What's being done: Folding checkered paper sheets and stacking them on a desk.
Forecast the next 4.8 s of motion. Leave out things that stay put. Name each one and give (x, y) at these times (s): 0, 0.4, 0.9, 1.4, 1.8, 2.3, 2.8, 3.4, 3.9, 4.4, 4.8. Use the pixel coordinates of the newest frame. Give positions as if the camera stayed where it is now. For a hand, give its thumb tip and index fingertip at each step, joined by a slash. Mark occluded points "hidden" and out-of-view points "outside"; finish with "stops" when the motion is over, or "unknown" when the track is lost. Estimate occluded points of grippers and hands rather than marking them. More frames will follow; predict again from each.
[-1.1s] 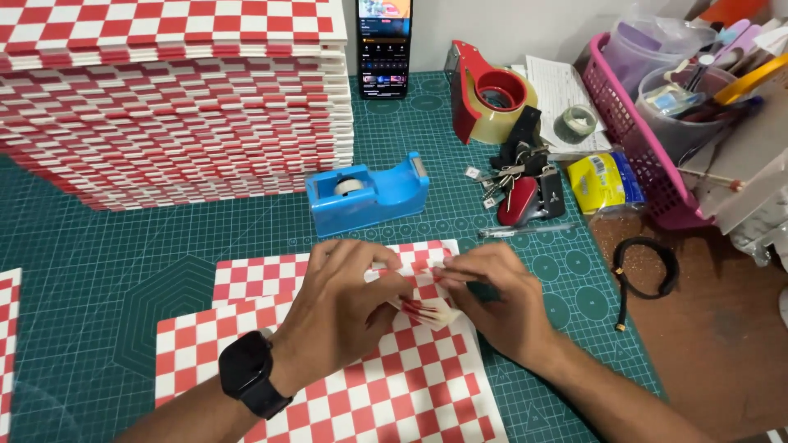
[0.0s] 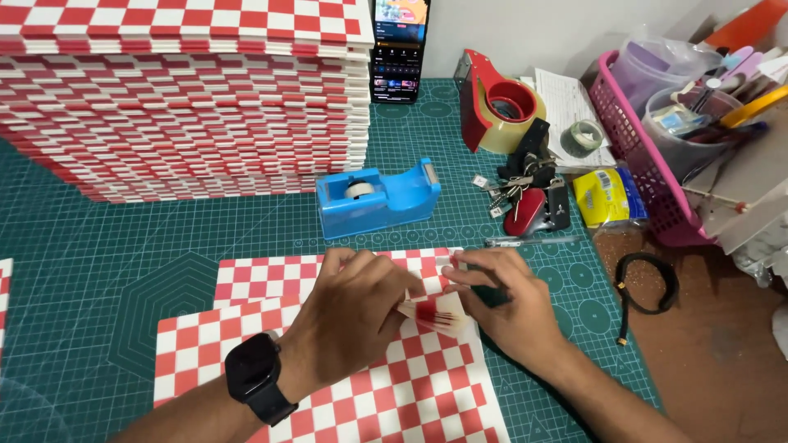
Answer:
right hand: (459, 295)/(458, 261) (464, 297)/(471, 270) (453, 299)/(460, 264) (457, 296)/(473, 250) (459, 303)/(483, 259) (455, 300)/(457, 262) (465, 291)/(472, 254) (456, 300)/(466, 264) (458, 293)/(461, 253) (468, 294)/(476, 267) (454, 299)/(461, 259)

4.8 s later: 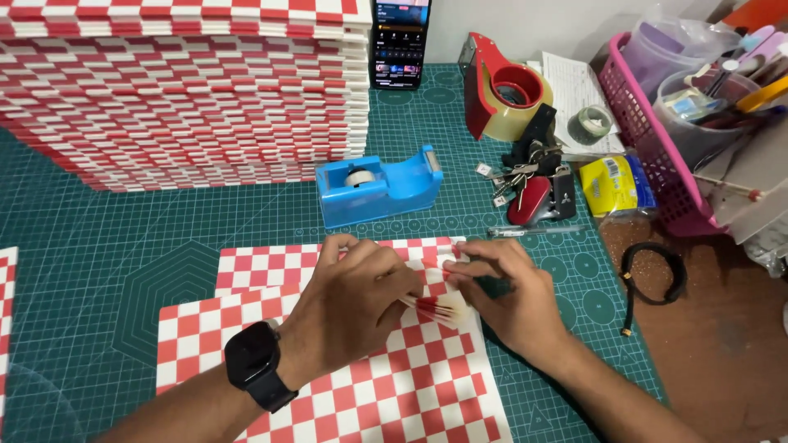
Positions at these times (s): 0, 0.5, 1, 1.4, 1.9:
right hand: (455, 289)/(462, 248) (469, 276)/(470, 245) (457, 288)/(466, 261) (466, 278)/(469, 247) (459, 290)/(468, 257)

